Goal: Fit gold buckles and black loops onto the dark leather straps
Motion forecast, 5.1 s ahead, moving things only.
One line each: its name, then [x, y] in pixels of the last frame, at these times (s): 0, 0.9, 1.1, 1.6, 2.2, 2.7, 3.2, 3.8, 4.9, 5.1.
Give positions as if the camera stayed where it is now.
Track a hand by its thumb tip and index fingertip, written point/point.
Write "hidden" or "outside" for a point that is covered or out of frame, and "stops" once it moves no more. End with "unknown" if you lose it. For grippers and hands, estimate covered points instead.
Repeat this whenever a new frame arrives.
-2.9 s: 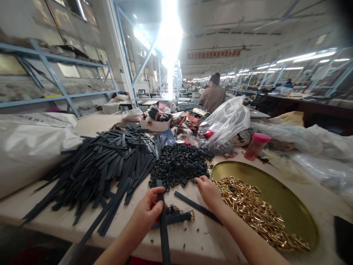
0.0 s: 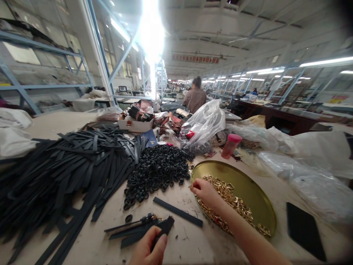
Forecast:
dark leather strap: [163, 230] [156, 249] [154, 245] outside outside outside outside [155, 225] outside outside
gold buckle: [192, 187] [165, 248] [167, 244] [169, 247] outside outside outside hidden [155, 260] outside
small black loop: hidden hidden hidden hidden hidden hidden hidden [170, 182] outside outside
left hand: [169, 232]/[166, 241] [162, 253]/[163, 256] [159, 250]/[161, 260] outside outside outside outside [158, 227]/[160, 235] outside/[159, 255] outside/[157, 260]
right hand: [191, 189]/[192, 192] [163, 260]/[160, 242] [168, 244]/[167, 236] [170, 247]/[166, 239] outside [167, 260]/outside outside [172, 184]/[171, 187] [167, 256]/[162, 261] [170, 256]/[165, 263]

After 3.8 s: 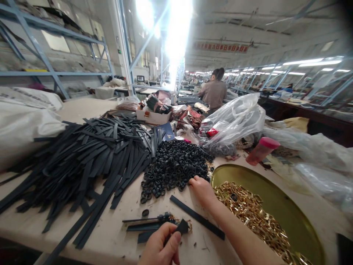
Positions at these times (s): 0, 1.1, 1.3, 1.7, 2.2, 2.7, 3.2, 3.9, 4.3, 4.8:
dark leather strap: [178, 232] outside outside outside outside outside outside [172, 241] [173, 235] [154, 238]
dark leather strap: [197, 216] [197, 216] [197, 216] [197, 216] [197, 216] [197, 216] [197, 216] [197, 216] [195, 215] [195, 245]
bunch of buckled dark straps: [151, 226] [151, 226] [151, 226] [151, 226] [151, 226] [151, 226] [151, 226] [151, 226] [163, 224] [155, 223]
gold buckle: hidden outside outside outside [203, 264] hidden hidden [188, 234] [189, 233] hidden
small black loop: [190, 183] outside outside outside outside hidden hidden hidden hidden hidden
left hand: [179, 233]/[180, 241] outside outside outside outside outside outside [169, 249]/[170, 245] [168, 239]/[169, 242] [190, 260]/[194, 244]
right hand: [192, 185]/[190, 188] outside outside outside outside/[194, 259] outside outside [182, 249]/[183, 236] [199, 221]/[200, 220] [201, 251]/[204, 258]

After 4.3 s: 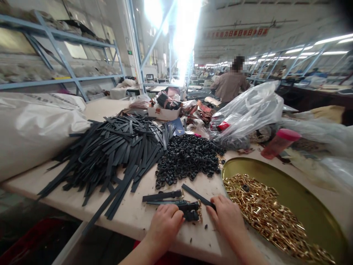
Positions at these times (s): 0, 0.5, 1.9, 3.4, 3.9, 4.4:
dark leather strap: [185, 216] [171, 217] stops
dark leather strap: [205, 201] [205, 223] [203, 230] [210, 232] hidden hidden
small black loop: hidden hidden [214, 220] [209, 231] hidden hidden
left hand: [181, 217]/[181, 220] [201, 232]/[204, 220] [202, 240]/[204, 250] unknown
right hand: [209, 206]/[210, 205] [211, 225]/[213, 231] [219, 224]/[216, 218] [208, 240]/[206, 231] [231, 201]/[231, 203] [244, 190]/[244, 196]

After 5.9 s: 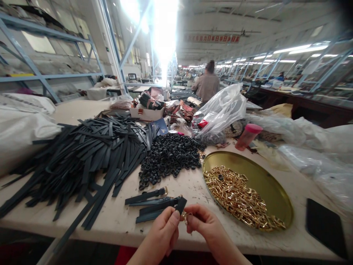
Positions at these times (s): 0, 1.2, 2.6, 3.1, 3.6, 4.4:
dark leather strap: [179, 209] [181, 247] [185, 254] [182, 229] [174, 210] [174, 213]
gold buckle: [184, 217] [180, 243] [178, 252] [175, 228] [176, 219] [178, 206]
small black loop: hidden hidden hidden hidden [191, 168] [184, 208]
left hand: [180, 213]/[182, 224] [185, 257]/[181, 262] [180, 258]/outside [182, 231]/[175, 235] [175, 209]/[175, 215] [179, 216]/[180, 222]
right hand: [187, 217]/[185, 211] [183, 247]/[184, 245] [183, 261]/[184, 263] [181, 232]/[184, 234] [193, 171]/[191, 171] [187, 204]/[189, 213]

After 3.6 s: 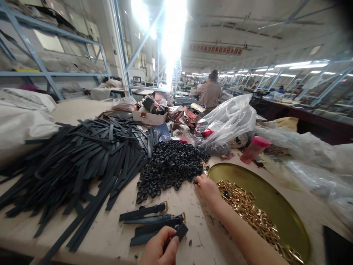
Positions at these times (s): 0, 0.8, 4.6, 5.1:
dark leather strap: [178, 236] [179, 242] hidden [167, 240]
bunch of buckled dark straps: [153, 223] [153, 223] hidden [159, 227]
gold buckle: [180, 250] [183, 233] hidden [183, 241]
small black loop: [195, 181] [191, 236] hidden hidden
left hand: [179, 235]/[178, 242] [184, 247]/[186, 254] unknown
right hand: [197, 185]/[195, 185] [195, 233]/[196, 242] unknown

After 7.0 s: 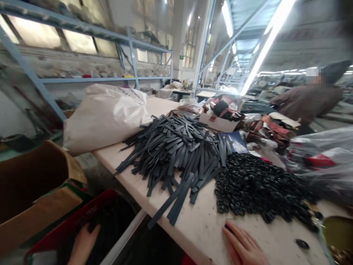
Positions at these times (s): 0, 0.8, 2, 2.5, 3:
left hand: [103, 214]/[98, 211] [194, 192]/[189, 187] [208, 170]/[203, 167] outside outside
right hand: [232, 245]/[226, 230] outside/[224, 250] outside/[282, 260] outside outside

